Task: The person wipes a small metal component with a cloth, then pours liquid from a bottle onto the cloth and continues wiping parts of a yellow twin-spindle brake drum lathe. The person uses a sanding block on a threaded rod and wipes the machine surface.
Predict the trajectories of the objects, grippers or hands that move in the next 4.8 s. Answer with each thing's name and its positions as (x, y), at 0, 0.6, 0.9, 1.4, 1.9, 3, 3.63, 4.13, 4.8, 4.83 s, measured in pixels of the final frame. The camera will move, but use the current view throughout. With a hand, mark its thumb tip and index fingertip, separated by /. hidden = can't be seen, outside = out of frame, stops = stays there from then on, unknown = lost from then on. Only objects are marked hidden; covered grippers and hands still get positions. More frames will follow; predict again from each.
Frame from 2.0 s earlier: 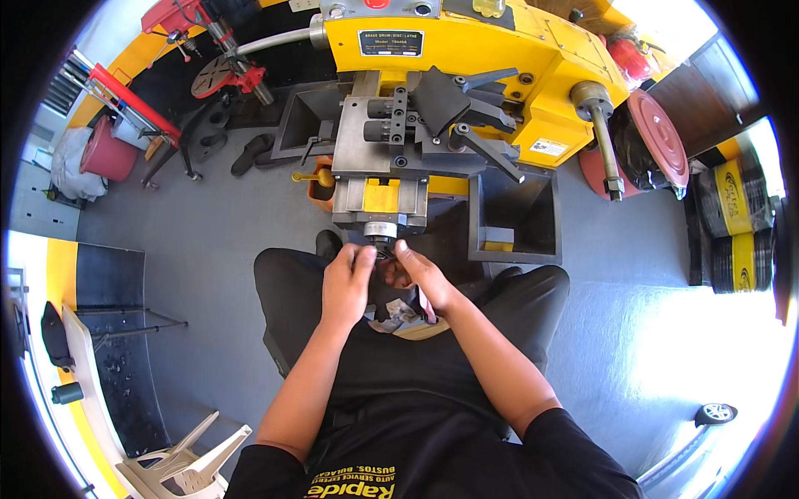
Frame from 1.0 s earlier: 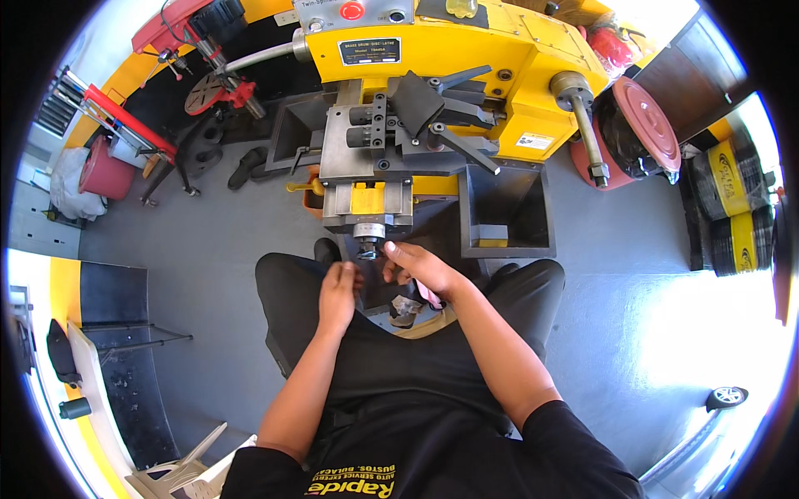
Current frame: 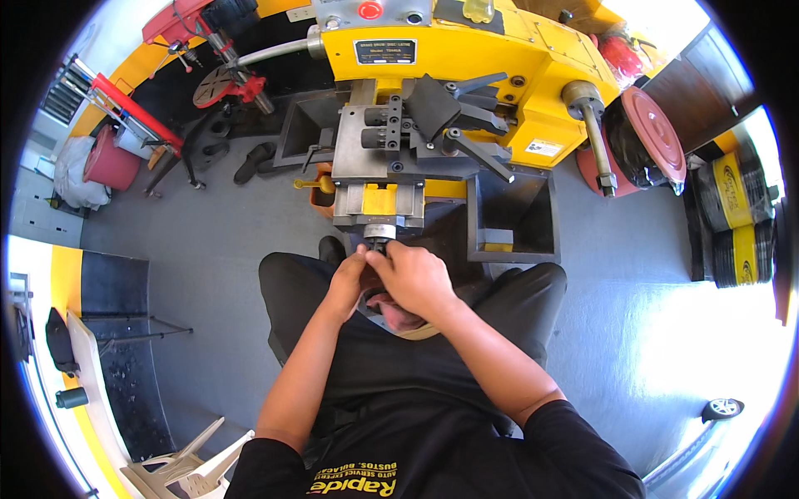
pink and dark patterned cloth: (396, 312) (406, 305) (406, 309) (422, 317) (413, 300) (405, 296) (404, 303) (409, 303) (422, 337) (424, 318)
left hand: (359, 243)/(382, 259) (384, 252)/(358, 260) (372, 250)/(369, 263) (376, 244)/(377, 263) (364, 242)/(387, 255) (375, 245)/(377, 266) (366, 246)/(387, 256) (381, 246)/(366, 265) (361, 252)/(374, 267) (366, 252)/(372, 266)
right hand: (371, 253)/(392, 267) (386, 248)/(382, 277) (379, 254)/(397, 270) (391, 260)/(399, 276) (390, 245)/(384, 267) (398, 249)/(371, 261) (379, 249)/(398, 266) (386, 247)/(392, 272) (375, 292)/(394, 293) (381, 281)/(396, 288)

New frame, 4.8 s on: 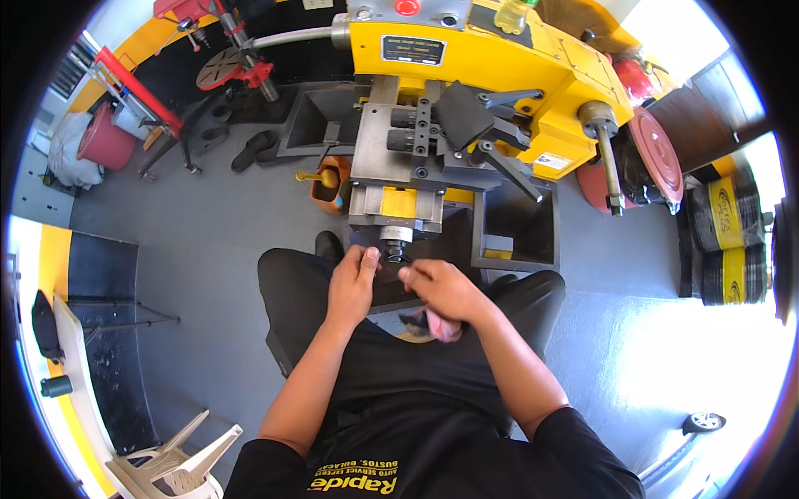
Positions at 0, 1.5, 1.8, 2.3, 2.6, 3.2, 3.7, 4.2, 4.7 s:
pink and dark patterned cloth: (432, 323) (427, 313) (423, 297) (415, 302) (394, 309) (414, 298) (409, 298) (421, 315) (409, 297)
left hand: (377, 254)/(380, 268) (372, 245)/(383, 266) (390, 249)/(378, 268) (371, 249)/(397, 258) (376, 256)/(401, 260) (383, 248)/(378, 266) (369, 249)/(391, 258) (370, 249)/(390, 260) (383, 248)/(388, 265)
right hand: (392, 285)/(404, 292) (404, 254)/(400, 272) (408, 254)/(389, 258) (390, 258)/(388, 258) (376, 258)/(405, 267) (405, 252)/(380, 261) (389, 255)/(390, 253) (400, 257)/(402, 261) (403, 251)/(384, 255)

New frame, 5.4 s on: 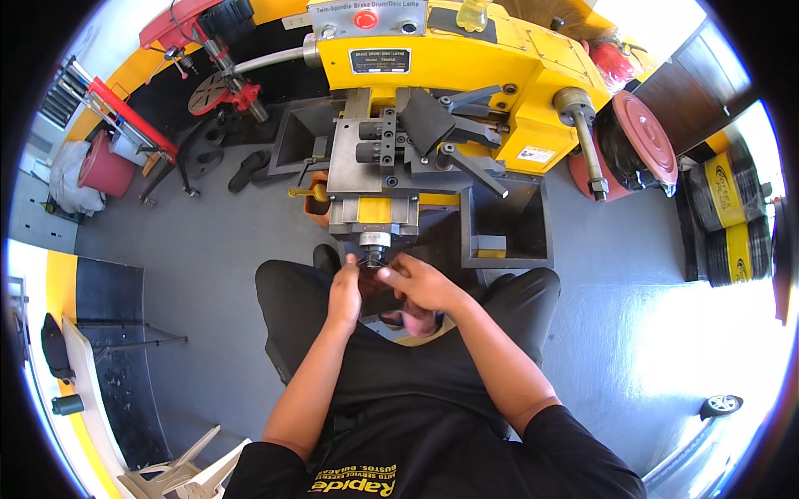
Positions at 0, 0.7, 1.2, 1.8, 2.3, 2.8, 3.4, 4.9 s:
pink and dark patterned cloth: (413, 321) (409, 314) (402, 313) (399, 303) (392, 313) (403, 307) (395, 318) (393, 312)
left hand: (353, 256)/(373, 265) (354, 256)/(374, 266) (355, 254)/(379, 265) (362, 253)/(374, 272) (368, 268)/(387, 268) (372, 255)/(364, 271) (359, 262)/(386, 267) (368, 267)/(390, 268)
right hand: (377, 268)/(389, 275) (368, 264)/(381, 275) (367, 264)/(396, 277) (385, 255)/(368, 275) (356, 266)/(394, 275) (384, 254)/(369, 269) (359, 262)/(395, 276) (358, 265)/(393, 278)

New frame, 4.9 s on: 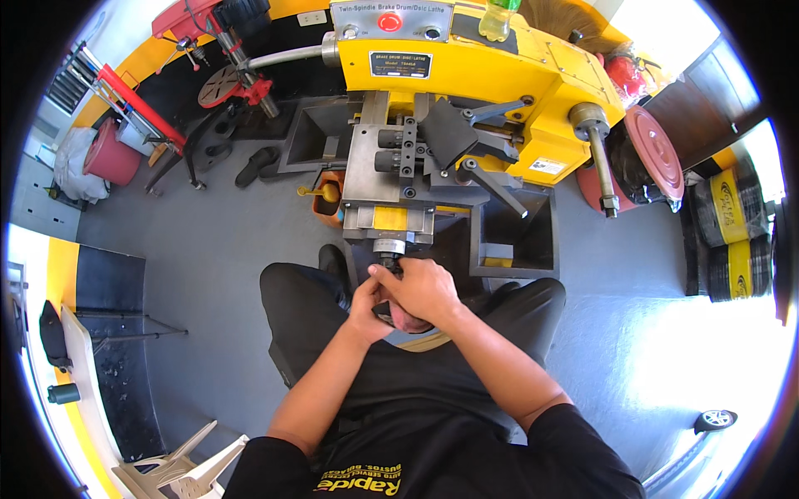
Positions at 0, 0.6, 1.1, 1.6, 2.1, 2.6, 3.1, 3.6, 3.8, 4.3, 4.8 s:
pink and dark patterned cloth: (403, 318) (387, 316) (396, 321) (413, 326) (410, 331) (409, 317) (423, 322) (416, 318) (406, 321) (419, 320) (421, 316)
left hand: (379, 271)/(401, 274) (361, 260)/(374, 277) (364, 266)/(371, 280) (392, 269)/(368, 286) (368, 263)/(391, 276) (368, 257)/(387, 266) (367, 260)/(381, 275) (368, 260)/(388, 276) (373, 268)/(389, 276) (368, 256)/(383, 274) (366, 258)/(399, 270)
right hand: (371, 270)/(404, 283) (374, 260)/(370, 279) (372, 273)/(401, 279) (392, 265)/(394, 288) (380, 271)/(402, 283) (382, 261)/(393, 276) (404, 260)/(402, 287) (380, 264)/(389, 283) (368, 268)/(408, 281) (393, 263)/(390, 279) (384, 264)/(395, 279)

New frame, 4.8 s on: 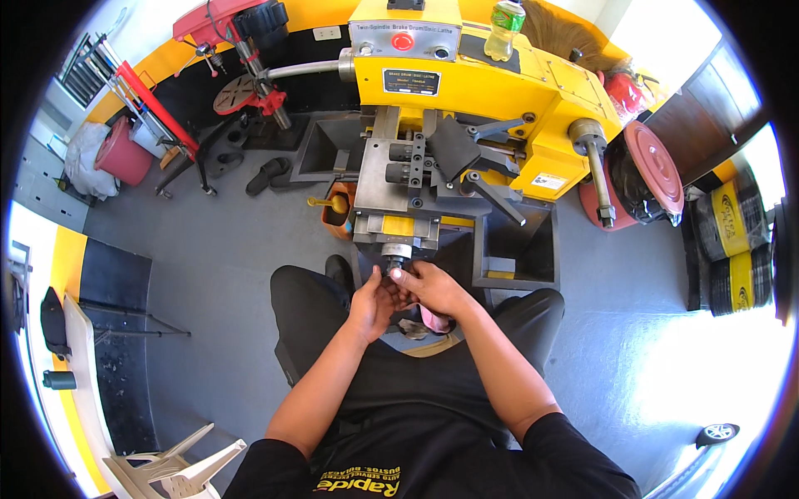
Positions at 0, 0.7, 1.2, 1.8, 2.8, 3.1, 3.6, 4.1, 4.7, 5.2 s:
pink and dark patterned cloth: (426, 322) (407, 281) (396, 259) (399, 258) (400, 313) (390, 316) (384, 260) (383, 308) (381, 320) (372, 235)
left hand: (375, 265)/(406, 278) (405, 290)/(393, 280) (393, 297)/(409, 265) (396, 287)/(405, 265) (390, 277)/(390, 288) (376, 288)/(381, 293) (380, 285)/(386, 264) (384, 268)/(382, 273) (379, 277)/(394, 279) (398, 261)/(399, 233)
right hand: (392, 271)/(402, 287) (431, 267)/(418, 282) (443, 287)/(434, 293) (447, 292)/(437, 296) (388, 269)/(411, 289) (384, 284)/(408, 291) (401, 290)/(412, 293) (400, 261)/(388, 282) (385, 267)/(410, 287) (385, 310)/(400, 308)

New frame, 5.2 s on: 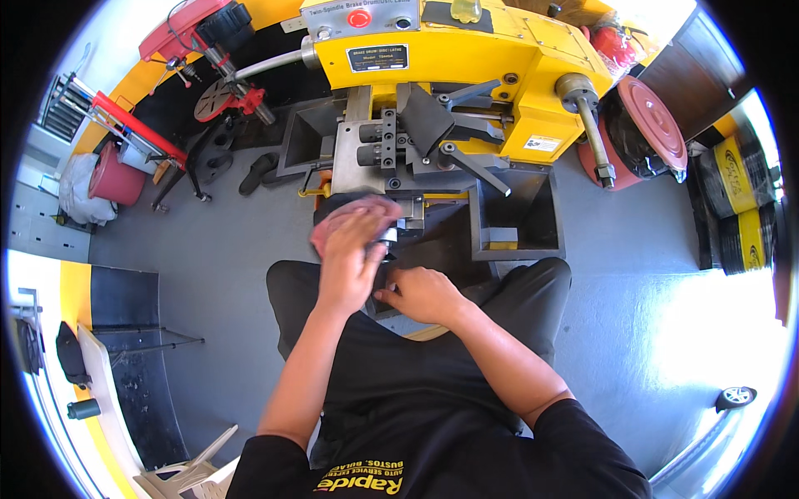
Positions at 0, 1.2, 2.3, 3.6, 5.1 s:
pink and dark patterned cloth: (353, 221) (372, 278) (381, 285) (388, 320) (380, 289)
left hand: (382, 244)/(381, 215) (376, 259)/(377, 267) (373, 252)/(372, 262) (359, 258)/(380, 261) (377, 251)/(368, 268)
right hand: (378, 295)/(395, 291) (398, 263)/(384, 280) (377, 255)/(396, 273) (354, 269)/(379, 274) (383, 250)/(389, 275)

